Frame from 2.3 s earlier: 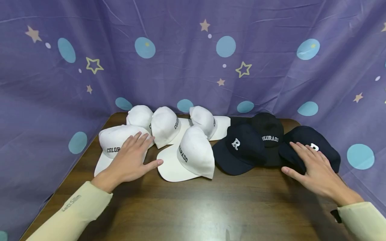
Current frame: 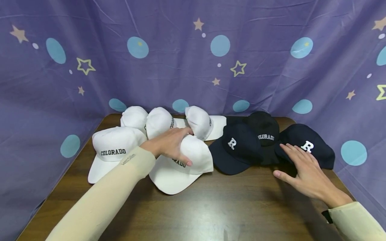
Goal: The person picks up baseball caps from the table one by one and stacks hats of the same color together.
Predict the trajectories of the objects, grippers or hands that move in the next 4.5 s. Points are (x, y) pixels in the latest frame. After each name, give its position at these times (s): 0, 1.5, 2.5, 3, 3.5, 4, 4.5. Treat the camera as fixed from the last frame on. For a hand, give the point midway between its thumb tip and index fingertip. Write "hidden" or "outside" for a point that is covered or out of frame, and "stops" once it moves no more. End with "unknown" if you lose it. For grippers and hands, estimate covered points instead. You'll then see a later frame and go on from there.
white Colorado cap: (183, 166) (165, 179) (149, 194) (150, 195) (151, 194) (151, 191) (150, 198)
left hand: (188, 149) (171, 159) (152, 170) (151, 164) (155, 169) (153, 163) (155, 158)

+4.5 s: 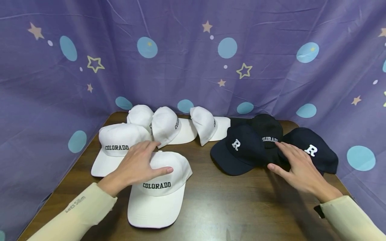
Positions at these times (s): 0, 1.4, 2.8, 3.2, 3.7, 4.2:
navy cap with R logo: (238, 149) (238, 149) (237, 150) (238, 153) (234, 162) (229, 175)
left hand: (161, 156) (190, 160) (190, 160) (188, 159) (187, 158) (185, 158)
right hand: (267, 153) (253, 137) (249, 139) (250, 137) (245, 143) (239, 154)

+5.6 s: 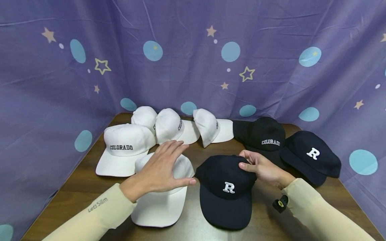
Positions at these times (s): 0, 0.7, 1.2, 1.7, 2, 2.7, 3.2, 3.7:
right hand: (235, 165) (234, 163) (236, 157) (244, 152) (249, 148) (277, 140) (294, 139) (307, 140)

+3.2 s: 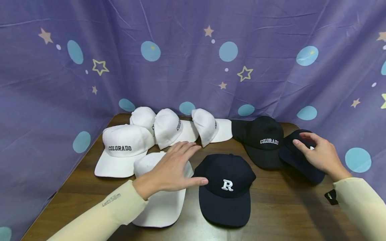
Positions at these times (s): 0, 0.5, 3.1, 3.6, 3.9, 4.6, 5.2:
navy cap with R logo: (304, 157) (306, 156) (313, 158) (315, 159) (310, 157) (277, 159) (252, 160)
left hand: (200, 163) (210, 158) (197, 145) (198, 146) (199, 148) (202, 149) (200, 153)
right hand: (292, 138) (305, 139) (326, 141) (320, 141) (317, 140) (285, 138) (259, 142)

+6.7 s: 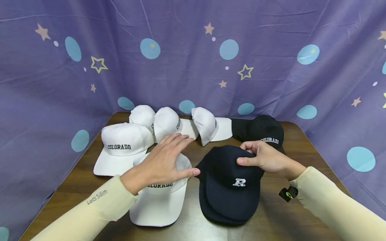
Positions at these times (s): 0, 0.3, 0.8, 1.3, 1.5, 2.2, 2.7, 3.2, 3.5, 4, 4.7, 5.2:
navy cap with R logo: (233, 181) (231, 183) (230, 187) (226, 189) stops
black Colorado cap: (267, 134) (267, 134) (267, 134) (267, 134) (267, 134) (267, 134) (267, 134) (267, 134) (267, 134) (267, 134) (267, 142) (266, 141)
left hand: (191, 154) (192, 154) (192, 154) (192, 155) (192, 155) (191, 155) (185, 156) (184, 156) (186, 158) (196, 160) (207, 165) unknown
right hand: (234, 161) (231, 162) (227, 164) (222, 163) (221, 161) (219, 161) (220, 160) (237, 145) (250, 137) (260, 128) (267, 119) (262, 118)

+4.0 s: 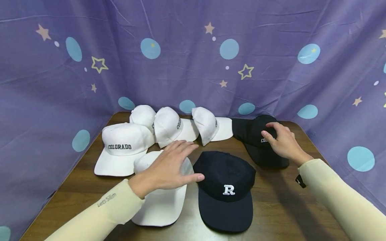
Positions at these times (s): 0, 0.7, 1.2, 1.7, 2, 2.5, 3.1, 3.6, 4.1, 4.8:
black Colorado cap: (264, 141) (267, 141) (266, 141) (265, 148) (266, 151) (269, 155) (284, 160) (288, 172) (290, 189) (292, 196)
left hand: (196, 160) (208, 164) unknown
right hand: (261, 128) (267, 119) (262, 118) (263, 121) (265, 126) (269, 130) (282, 132) (287, 144) (286, 158) (289, 165)

